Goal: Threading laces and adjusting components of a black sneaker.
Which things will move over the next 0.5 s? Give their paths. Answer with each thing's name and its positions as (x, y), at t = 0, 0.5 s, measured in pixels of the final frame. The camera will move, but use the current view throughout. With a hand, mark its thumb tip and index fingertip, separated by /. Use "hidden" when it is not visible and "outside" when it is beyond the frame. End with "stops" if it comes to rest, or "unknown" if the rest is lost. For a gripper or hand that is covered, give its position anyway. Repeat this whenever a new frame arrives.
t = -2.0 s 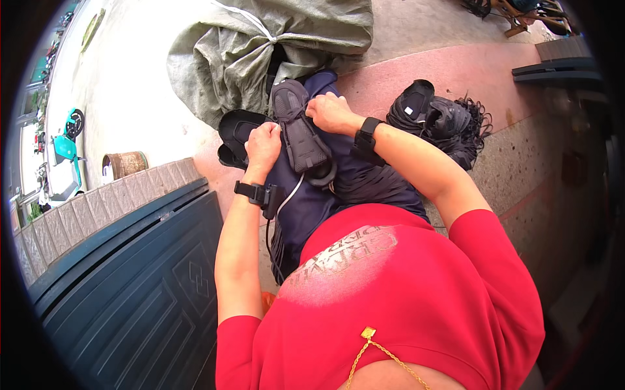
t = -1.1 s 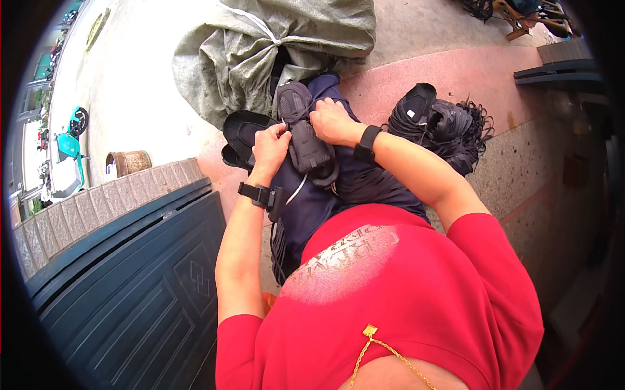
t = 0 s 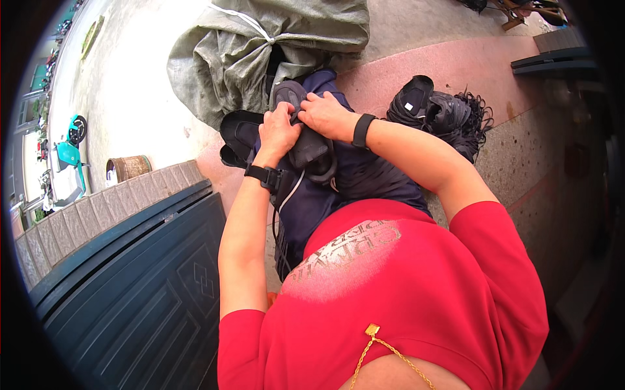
black sneaker: (307, 135) (291, 143)
black shoelace: (296, 115) (300, 93)
left hand: (297, 127)/(289, 111) (290, 101)/(280, 93)
right hand: (312, 123)/(308, 120) outside

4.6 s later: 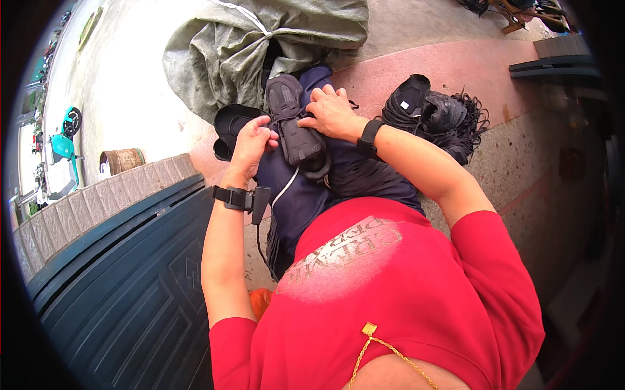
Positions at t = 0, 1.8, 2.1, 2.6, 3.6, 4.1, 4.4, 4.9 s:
black shoelace: (287, 116) (341, 95) (280, 119) (281, 120) (309, 120) (326, 78) (316, 82) (288, 120)
left hand: (270, 129)/(274, 123) (278, 119)/(276, 125) (276, 131)/(275, 131) (275, 126)/(274, 127) (287, 114)/(283, 108) (284, 113)/(283, 101) (268, 96)/(276, 100) (156, 149)/(155, 153)
right hand: (307, 120)/(313, 113) outside (291, 119)/(289, 115) (294, 126)/(296, 124) (320, 147)/(328, 156) unknown

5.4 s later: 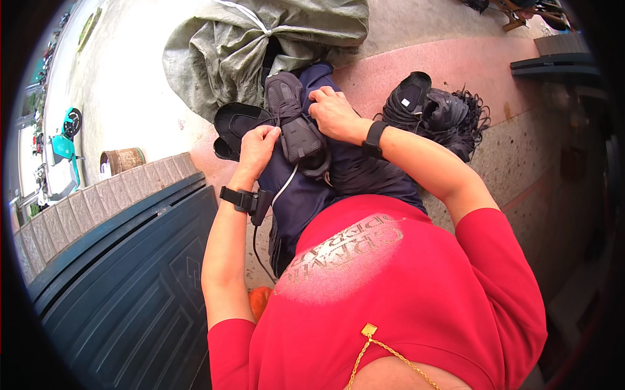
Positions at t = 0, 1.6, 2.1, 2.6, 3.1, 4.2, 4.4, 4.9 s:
black shoelace: (290, 116) (292, 118) (300, 115) (309, 88) (354, 89) (280, 120) (274, 121) (296, 107)
left hand: (278, 129)/(277, 131) (285, 138)/(279, 137) (296, 114)/(289, 114) (303, 93)/(295, 88) (292, 116)/(286, 107) (254, 135)/(251, 130) (252, 134)/(250, 130) (265, 127)/(266, 122)
right hand: (319, 116)/(314, 113) (311, 126)/(318, 121) (311, 122)/(307, 116) (329, 41)/(324, 44) unknown

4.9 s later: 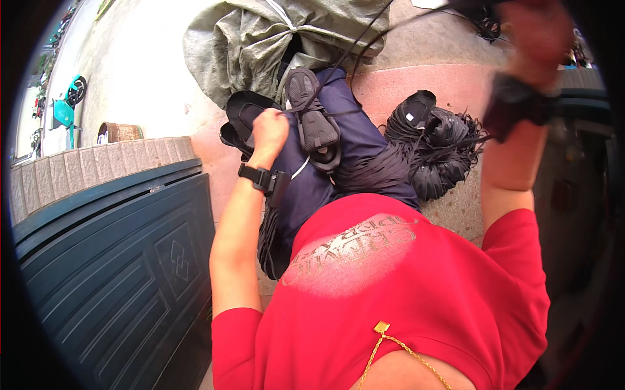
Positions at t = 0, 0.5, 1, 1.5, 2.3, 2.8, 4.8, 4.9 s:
black shoelace: (311, 102) (320, 104) (301, 111) (306, 109) (306, 117) (305, 116) (311, 108) (311, 107)
left hand: (279, 116)/(280, 113) (245, 54)/(258, 68) (183, 108)/(193, 113) (296, 123)/(301, 115) (302, 123)/(298, 119) stops

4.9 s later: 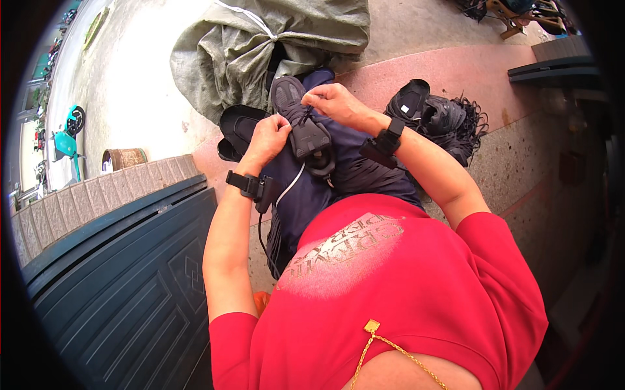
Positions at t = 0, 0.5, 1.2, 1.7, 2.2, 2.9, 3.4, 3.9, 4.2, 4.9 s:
black shoelace: (297, 113) (297, 112) (297, 114) (299, 118) (298, 118) (295, 118) (294, 118) (295, 115) (295, 117) (312, 109)
left hand: (288, 126)/(286, 128) (293, 122)/(292, 123) (297, 119)/(294, 122) (145, 158)/(147, 157) (184, 155)/(189, 154) (275, 139)/(272, 135) (277, 131)/(276, 130) (288, 136)/(278, 132) (282, 141)/(276, 133) (315, 102)/(307, 86)
right hand: (304, 99)/(302, 106) (294, 79)/(290, 59) (305, 119)/(300, 109) (456, 88)/(448, 85) (382, 87)/(376, 82) (326, 116)/(323, 113) (320, 121)/(315, 116) (317, 125)/(325, 121) (321, 123)/(321, 121) (321, 122)/(314, 114)

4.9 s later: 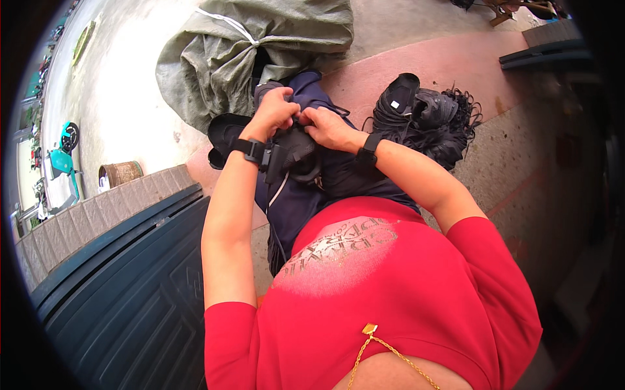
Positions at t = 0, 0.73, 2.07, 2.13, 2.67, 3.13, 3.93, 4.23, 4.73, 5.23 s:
black shoelace: (298, 117) (341, 83) (273, 122) (274, 122) (270, 133) (281, 84) (285, 131) stops
left hand: (300, 109)/(292, 93) (280, 117)/(281, 111) (268, 145)/(267, 144) (269, 144)/(268, 144) (248, 138)/(248, 135) (286, 128)/(285, 113) (221, 139)/(229, 146) (265, 151)/(268, 151) (268, 149)/(265, 150) (276, 149)/(266, 148)

